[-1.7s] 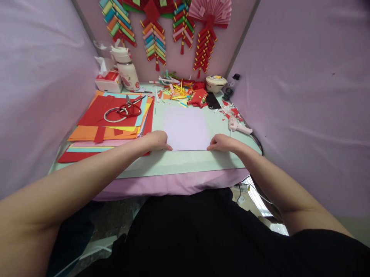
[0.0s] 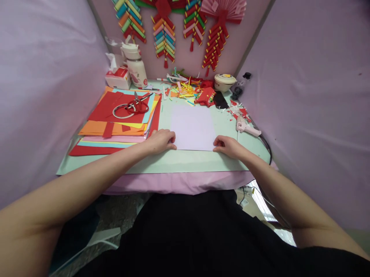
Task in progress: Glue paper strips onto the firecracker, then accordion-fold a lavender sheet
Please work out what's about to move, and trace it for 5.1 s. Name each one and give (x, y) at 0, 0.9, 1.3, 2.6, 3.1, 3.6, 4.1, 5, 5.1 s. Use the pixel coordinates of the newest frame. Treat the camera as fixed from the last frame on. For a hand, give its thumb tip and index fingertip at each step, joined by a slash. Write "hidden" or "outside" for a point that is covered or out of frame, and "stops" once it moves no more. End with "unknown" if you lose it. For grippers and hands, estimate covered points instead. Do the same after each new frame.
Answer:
left hand: (177, 147)/(172, 143) (199, 168)/(198, 148) (199, 168)/(197, 147) (198, 167)/(191, 147) (187, 170)/(176, 146) (196, 170)/(187, 144) (200, 171)/(191, 147) stops
right hand: (214, 150)/(216, 147) (208, 152)/(201, 146) (203, 155)/(196, 147) (197, 158)/(193, 149) (196, 158)/(194, 148) (197, 158)/(194, 148) (197, 158)/(195, 148) (209, 156)/(208, 145) (200, 158)/(197, 147)

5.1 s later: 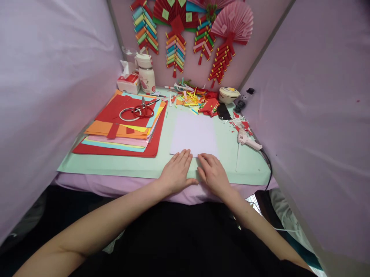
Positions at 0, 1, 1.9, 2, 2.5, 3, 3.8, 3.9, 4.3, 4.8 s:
left hand: (199, 180)/(193, 155) (187, 181)/(181, 157) (195, 177)/(193, 157) (195, 176)/(192, 156) (184, 173)/(179, 153) (184, 171)/(180, 154) (198, 174)/(193, 155) (199, 174)/(194, 156) (186, 173)/(181, 154) (184, 171)/(178, 153)
right hand: (200, 167)/(198, 155) (197, 168)/(195, 157) (194, 166)/(192, 155) (193, 166)/(192, 154) (211, 168)/(213, 158) (215, 168)/(216, 159) (194, 165)/(192, 155) (194, 165)/(192, 154) (209, 166)/(208, 157) (216, 167)/(215, 159)

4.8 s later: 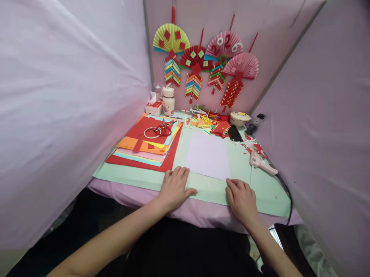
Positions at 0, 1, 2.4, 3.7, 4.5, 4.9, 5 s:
lavender paper sheet: (208, 155) (208, 154) (208, 152) (209, 154) (210, 153) (216, 151) (217, 152)
left hand: (196, 189)/(191, 170) (194, 184)/(190, 170) (209, 173)/(208, 173) (193, 165)/(190, 167) (187, 165)/(189, 167) (189, 164)/(192, 165) (192, 167)/(194, 169)
right hand: (229, 188)/(227, 180) (229, 186)/(226, 179) (221, 175)/(221, 172) (235, 175)/(237, 180) (239, 177)/(243, 181) (237, 182)/(240, 189) (223, 184)/(223, 191)

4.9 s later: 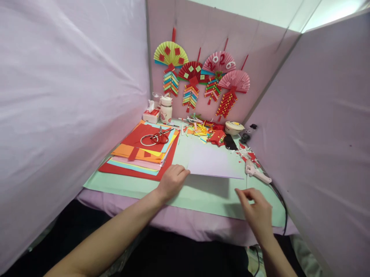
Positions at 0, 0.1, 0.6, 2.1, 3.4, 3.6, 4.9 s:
lavender paper sheet: (213, 160) (214, 161) (228, 168) (203, 161) stops
left hand: (186, 173)/(189, 174) (189, 177)/(191, 178) (194, 186)/(193, 189) (194, 182)/(194, 182) (183, 174)/(183, 174) (195, 179)/(194, 176) (189, 175)/(185, 174)
right hand: (234, 191)/(237, 198) (220, 194)/(221, 201) (231, 180)/(233, 192) (211, 183)/(209, 185) (220, 182)/(221, 186) (220, 182)/(222, 187) (206, 177)/(209, 181)

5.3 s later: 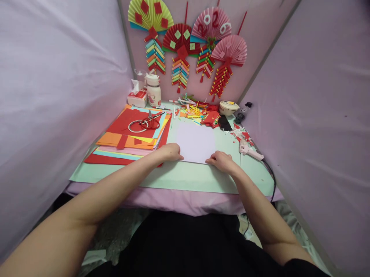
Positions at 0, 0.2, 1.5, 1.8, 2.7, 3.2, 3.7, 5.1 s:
left hand: (182, 159)/(178, 158) (183, 159)/(176, 157) (180, 160)/(174, 157) (180, 160)/(174, 157) (181, 159)/(174, 156) (181, 159)/(173, 156) (181, 159)/(173, 157) (202, 181)/(197, 158)
right hand: (206, 160)/(210, 164) (210, 161)/(215, 166) (212, 162)/(218, 166) (212, 162)/(218, 166) (212, 162)/(218, 165) (213, 162)/(219, 166) (213, 162)/(219, 166) (217, 159)/(214, 156)

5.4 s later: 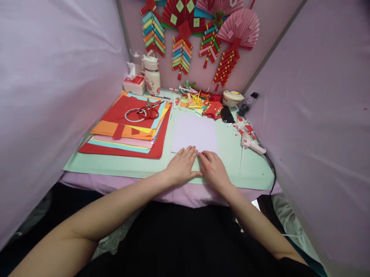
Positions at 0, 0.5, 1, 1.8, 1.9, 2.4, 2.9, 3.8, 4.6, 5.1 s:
left hand: (202, 173)/(197, 151) (202, 173)/(197, 152) (194, 175)/(187, 151) (198, 173)/(194, 152) (200, 172)/(195, 155) (200, 174)/(195, 158) (189, 173)/(180, 153) (193, 154)/(193, 156) (194, 148)/(192, 150) (192, 149)/(190, 150)
right hand: (203, 162)/(197, 153) (202, 163)/(196, 155) (211, 164)/(209, 156) (213, 166)/(214, 158) (213, 166)/(215, 157) (201, 166)/(194, 154) (216, 168)/(212, 157) (214, 155)/(212, 154) (200, 147)/(200, 150) (201, 148)/(201, 150)

